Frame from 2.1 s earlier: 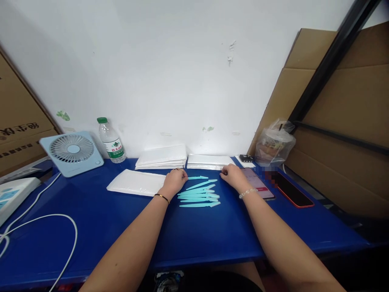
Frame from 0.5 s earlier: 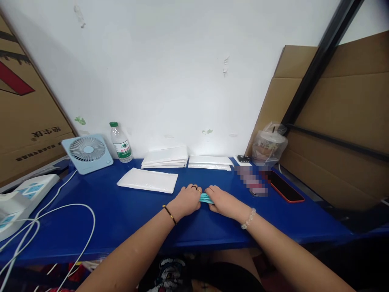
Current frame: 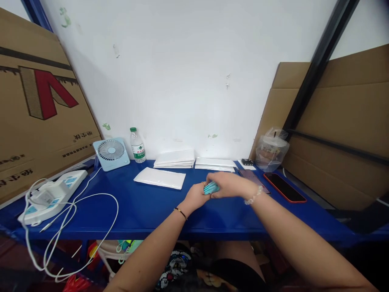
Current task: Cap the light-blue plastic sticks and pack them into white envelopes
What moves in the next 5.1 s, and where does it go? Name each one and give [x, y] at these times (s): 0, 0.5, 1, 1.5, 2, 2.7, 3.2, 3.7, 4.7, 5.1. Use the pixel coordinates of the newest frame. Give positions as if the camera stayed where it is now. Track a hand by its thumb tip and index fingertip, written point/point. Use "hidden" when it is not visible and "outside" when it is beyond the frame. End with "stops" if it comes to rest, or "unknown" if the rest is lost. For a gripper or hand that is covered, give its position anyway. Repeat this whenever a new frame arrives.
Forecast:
white padded envelope: [160, 178] [160, 178] [159, 178] [184, 167] [193, 183] [202, 184] [201, 178] [195, 183] [215, 159] [218, 158]
bunch of light-blue plastic sticks: [211, 188] [213, 201] [239, 194] [229, 190] [232, 188] [260, 165] [216, 152] hidden hidden hidden
left hand: [214, 195]/[211, 192] [227, 214]/[214, 210] [173, 191]/[181, 175] [173, 167]/[172, 161] [198, 202]/[186, 170] [202, 190]/[205, 173] [211, 182]/[202, 166] [200, 185]/[204, 172] [187, 172]/[186, 171] [179, 165]/[182, 168]
right hand: [214, 194]/[208, 185] [211, 199]/[203, 182] [231, 183]/[232, 188] [220, 181]/[223, 182] [219, 183]/[228, 188] [263, 151]/[256, 160] [200, 152]/[202, 149] [201, 159]/[197, 153] [227, 154]/[228, 155] [186, 153]/[188, 153]

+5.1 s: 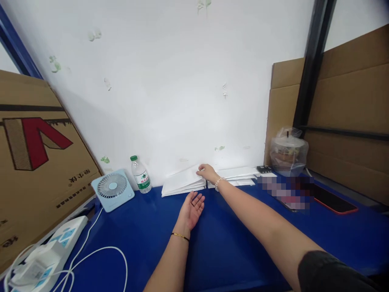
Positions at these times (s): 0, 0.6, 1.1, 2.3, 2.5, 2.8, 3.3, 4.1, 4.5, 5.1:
white padded envelope: [184, 178] [180, 191] [207, 170] [208, 168] [201, 168] [175, 214] stops
bunch of light-blue plastic sticks: hidden hidden [230, 198] [231, 205] [231, 205] [231, 205] [233, 209] [231, 204] stops
left hand: [192, 191]/[196, 193] [179, 184]/[176, 178] [220, 170]/[204, 157] [222, 175]/[205, 154] [213, 180]/[199, 158] [198, 212]/[186, 190] [242, 219]/[229, 200] [217, 196]/[216, 197] [218, 198]/[217, 198] [222, 200]/[220, 201]
right hand: [197, 174]/[199, 174] [225, 188]/[220, 188] [227, 187]/[224, 189] [233, 186]/[235, 191] [234, 186]/[235, 191] [237, 185]/[235, 189] [238, 212]/[234, 197] [236, 192]/[236, 193] [243, 193]/[243, 192] [240, 198]/[242, 198]

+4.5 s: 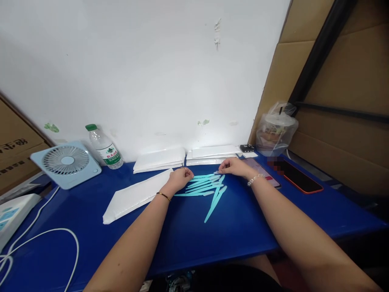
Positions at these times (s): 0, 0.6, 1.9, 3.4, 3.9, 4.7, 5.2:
left hand: [193, 177]/[192, 176] [197, 179]/[195, 180] [197, 175]/[195, 178] [201, 179]/[201, 177] [205, 180]/[202, 185] [203, 180]/[201, 180] [201, 185]/[200, 178]
right hand: [219, 173]/[220, 171] [215, 178]/[217, 177] [216, 173]/[218, 173] [227, 186]/[227, 182] [220, 175]/[221, 174] [216, 180]/[218, 179] [212, 185]/[212, 183]

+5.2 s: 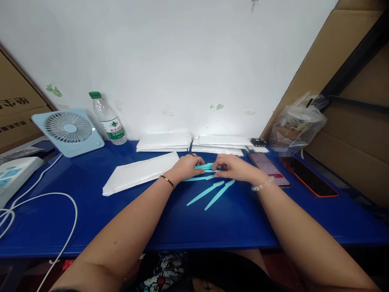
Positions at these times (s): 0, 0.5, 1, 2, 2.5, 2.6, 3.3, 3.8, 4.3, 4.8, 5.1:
light-blue plastic stick: [219, 195] [219, 195] [219, 195] [219, 195] [217, 195] [214, 193] [200, 214] stops
light-blue plastic stick: [205, 192] [205, 192] [205, 192] [208, 165] hidden hidden hidden hidden hidden hidden hidden
left hand: [205, 172]/[204, 165] [206, 169]/[205, 169] [204, 170]/[205, 164] [206, 167]/[203, 167] [211, 175]/[210, 161] [212, 176]/[211, 163] [203, 151]/[203, 159] [203, 154]/[202, 161] [204, 156]/[202, 162] [205, 157]/[204, 164] [206, 158]/[204, 164]
right hand: [217, 173]/[216, 171] [219, 170]/[216, 172] [231, 162]/[231, 163] [221, 168]/[223, 167] [228, 186]/[227, 180] [227, 188]/[228, 184] [230, 150]/[228, 148] [228, 147]/[230, 150] [226, 146]/[228, 152] [224, 149]/[224, 153] [217, 152]/[220, 158]

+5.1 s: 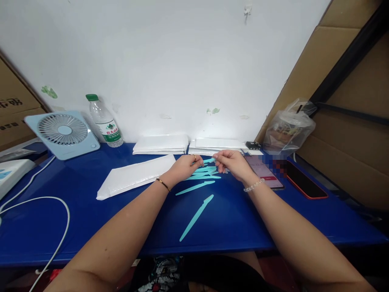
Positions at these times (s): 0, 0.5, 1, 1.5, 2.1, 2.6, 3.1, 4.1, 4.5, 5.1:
left hand: [203, 161]/[201, 166] [196, 166]/[194, 163] [196, 166]/[194, 168] [196, 163]/[193, 165] [196, 163]/[194, 165] [199, 171]/[195, 173] [198, 169]/[194, 170] [200, 175]/[197, 174] [197, 173]/[196, 175] [196, 170]/[195, 174]
right hand: [214, 155]/[216, 161] [218, 161]/[219, 162] [218, 158]/[217, 158] [217, 153]/[217, 157] [215, 160]/[215, 162] [223, 170]/[224, 167] [221, 168]/[222, 168] [230, 168]/[231, 169] [225, 170]/[223, 170] [222, 171]/[221, 172]

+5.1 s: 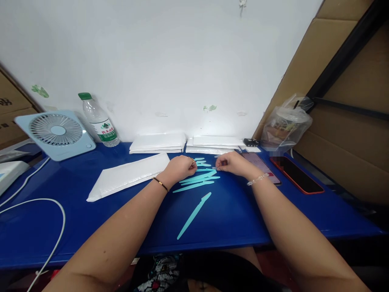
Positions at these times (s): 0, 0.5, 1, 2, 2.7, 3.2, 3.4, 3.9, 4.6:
left hand: [194, 169]/[192, 173] [191, 167]/[190, 171] [193, 168]/[192, 171] [198, 164]/[196, 168] [194, 162]/[193, 165] [196, 175]/[196, 176] [195, 176]/[196, 175] [192, 172]/[194, 175] [200, 181]/[199, 179]
right hand: [220, 169]/[218, 169] [219, 168]/[218, 169] [215, 169]/[212, 170] [223, 149]/[224, 149] [214, 160]/[215, 161] [221, 161]/[220, 161] [220, 164]/[220, 165] [218, 171]/[216, 170] [225, 157]/[226, 158]

